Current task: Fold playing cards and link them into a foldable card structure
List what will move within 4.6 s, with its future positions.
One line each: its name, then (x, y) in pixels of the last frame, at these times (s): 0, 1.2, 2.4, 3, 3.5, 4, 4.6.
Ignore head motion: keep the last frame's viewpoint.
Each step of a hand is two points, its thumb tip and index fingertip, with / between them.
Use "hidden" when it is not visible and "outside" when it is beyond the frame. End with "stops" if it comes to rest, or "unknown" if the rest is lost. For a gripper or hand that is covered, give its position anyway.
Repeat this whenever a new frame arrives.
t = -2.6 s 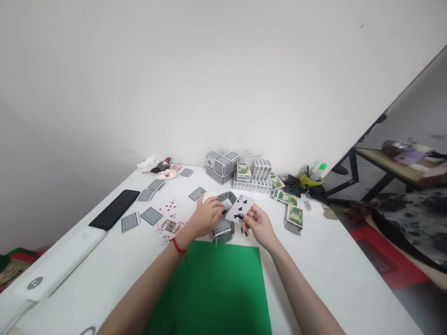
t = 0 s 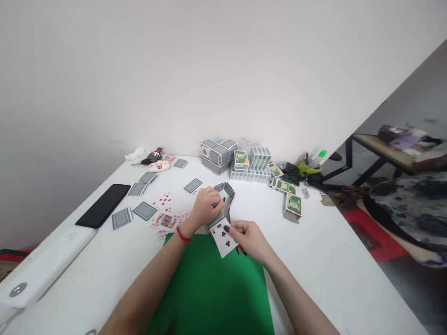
playing card of clubs: (224, 237) (245, 243) (235, 231) (232, 224) (230, 223) (231, 224) (225, 219)
right hand: (226, 229)/(228, 241) (254, 245)/(245, 228) (238, 229)/(242, 232) (236, 223)/(239, 229) (236, 226)/(238, 233) (232, 227)/(232, 238) (222, 219)/(222, 224)

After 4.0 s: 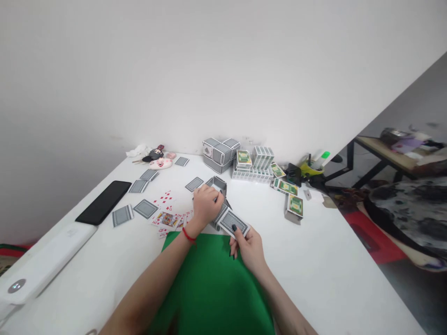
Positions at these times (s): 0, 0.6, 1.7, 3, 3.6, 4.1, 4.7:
ring of linked folded playing cards: (218, 203) (218, 202) (217, 204) (220, 204) (223, 204) (224, 203) (229, 203)
playing card of clubs: (233, 224) (228, 219) (222, 217) (225, 218) (227, 218) (224, 217) (223, 221)
left hand: (220, 194)/(218, 204) (220, 194)/(218, 205) (219, 194)/(215, 205) (222, 195)/(218, 206) (216, 194)/(222, 196) (214, 208)/(205, 190) (231, 228)/(213, 196)
right hand: (235, 227)/(234, 239) (225, 219)/(225, 224) (233, 216)/(230, 220) (233, 218)/(233, 219) (234, 216)/(234, 220) (231, 218)/(230, 220) (230, 219)/(231, 224)

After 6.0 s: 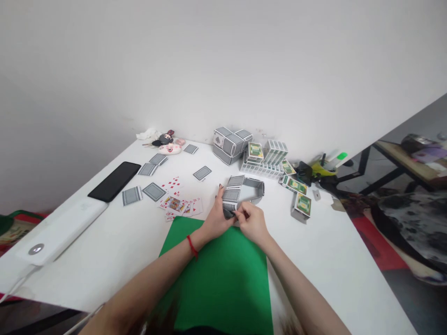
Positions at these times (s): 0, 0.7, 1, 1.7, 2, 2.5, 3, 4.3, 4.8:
ring of linked folded playing cards: (242, 195) (245, 198) (239, 197) (245, 196) (243, 196) (245, 205) (248, 214) (247, 218) (248, 218)
left hand: (238, 216)/(224, 187) (234, 218)/(228, 190) (229, 217)/(228, 190) (234, 216)/(228, 191) (231, 217)/(230, 197) (231, 219)/(232, 200) (226, 222)/(232, 195) (231, 193)/(236, 183) (231, 194)/(237, 180)
right hand: (238, 212)/(242, 219) (249, 207)/(243, 200) (257, 210)/(243, 190) (230, 210)/(230, 213) (230, 209)/(233, 213) (236, 204)/(228, 207) (237, 200)/(227, 197) (236, 192)/(237, 192) (240, 188)/(238, 186)

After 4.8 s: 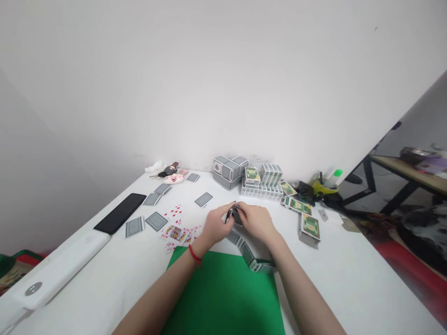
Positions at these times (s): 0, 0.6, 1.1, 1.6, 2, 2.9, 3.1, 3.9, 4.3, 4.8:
ring of linked folded playing cards: (251, 243) (248, 244) (247, 245) (245, 246) (245, 247) (249, 250) (248, 251) (256, 252) (247, 245) (242, 243)
left hand: (232, 217)/(237, 202) (229, 225)/(234, 213) (228, 228)/(235, 213) (227, 219)/(233, 216) (228, 226)/(234, 215) (229, 233)/(236, 222) (229, 232)/(236, 225) (238, 251)/(241, 223) (227, 210)/(236, 209) (231, 206)/(236, 209)
right hand: (240, 210)/(238, 209) (239, 212)/(230, 206) (237, 211)/(227, 208) (230, 220)/(225, 218) (233, 219)/(225, 211) (230, 223)/(226, 224) (229, 223)/(225, 224) (236, 223)/(230, 222) (240, 210)/(236, 206) (238, 210)/(236, 204)

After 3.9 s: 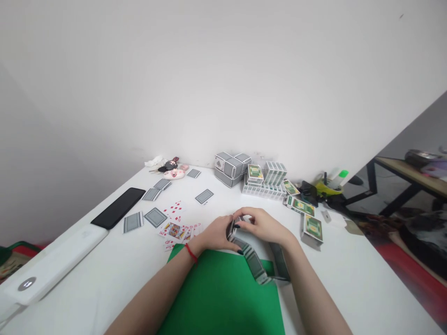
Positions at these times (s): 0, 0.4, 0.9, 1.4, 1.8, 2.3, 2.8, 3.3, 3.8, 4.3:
ring of linked folded playing cards: (258, 253) (250, 246) (244, 244) (236, 243) (232, 240) (232, 240) (233, 239) (227, 239) (223, 241) (223, 247)
left hand: (239, 252)/(242, 222) (229, 209)/(238, 208) (234, 205)/(238, 208) (236, 204)/(234, 209) (234, 200)/(235, 203) (235, 200)/(237, 202) (236, 200)/(233, 204) (234, 202)/(229, 208) (232, 206)/(228, 210) (236, 209)/(230, 212)
right hand: (239, 223)/(232, 221) (244, 210)/(239, 205) (241, 209)/(239, 203) (240, 209)/(236, 204) (238, 209)/(234, 200) (239, 206)/(236, 201) (246, 204)/(244, 196) (248, 216)/(248, 210) (243, 228)/(246, 215) (245, 227)/(243, 213)

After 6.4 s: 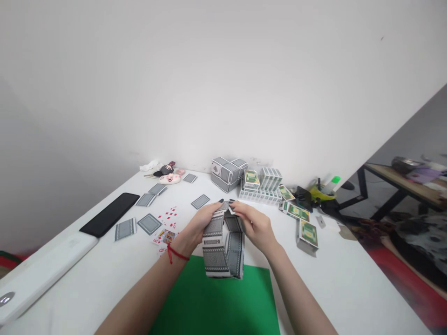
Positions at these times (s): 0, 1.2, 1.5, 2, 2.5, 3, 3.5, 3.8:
ring of linked folded playing cards: (223, 241) (221, 237) (219, 238) (219, 239) (221, 241) (216, 239) (216, 240) (216, 228)
left hand: (228, 206)/(228, 209) (224, 204)/(224, 208) (224, 205)/(224, 209) (223, 206)/(224, 209) (223, 206)/(223, 210) (222, 207)/(220, 211) (222, 206)/(221, 210) (219, 198)/(219, 200)
right hand: (241, 216)/(231, 212) (237, 217)/(230, 211) (240, 217)/(232, 208) (240, 219)/(231, 208) (238, 220)/(232, 207) (238, 221)/(231, 209) (234, 219)/(231, 211) (238, 215)/(235, 199)

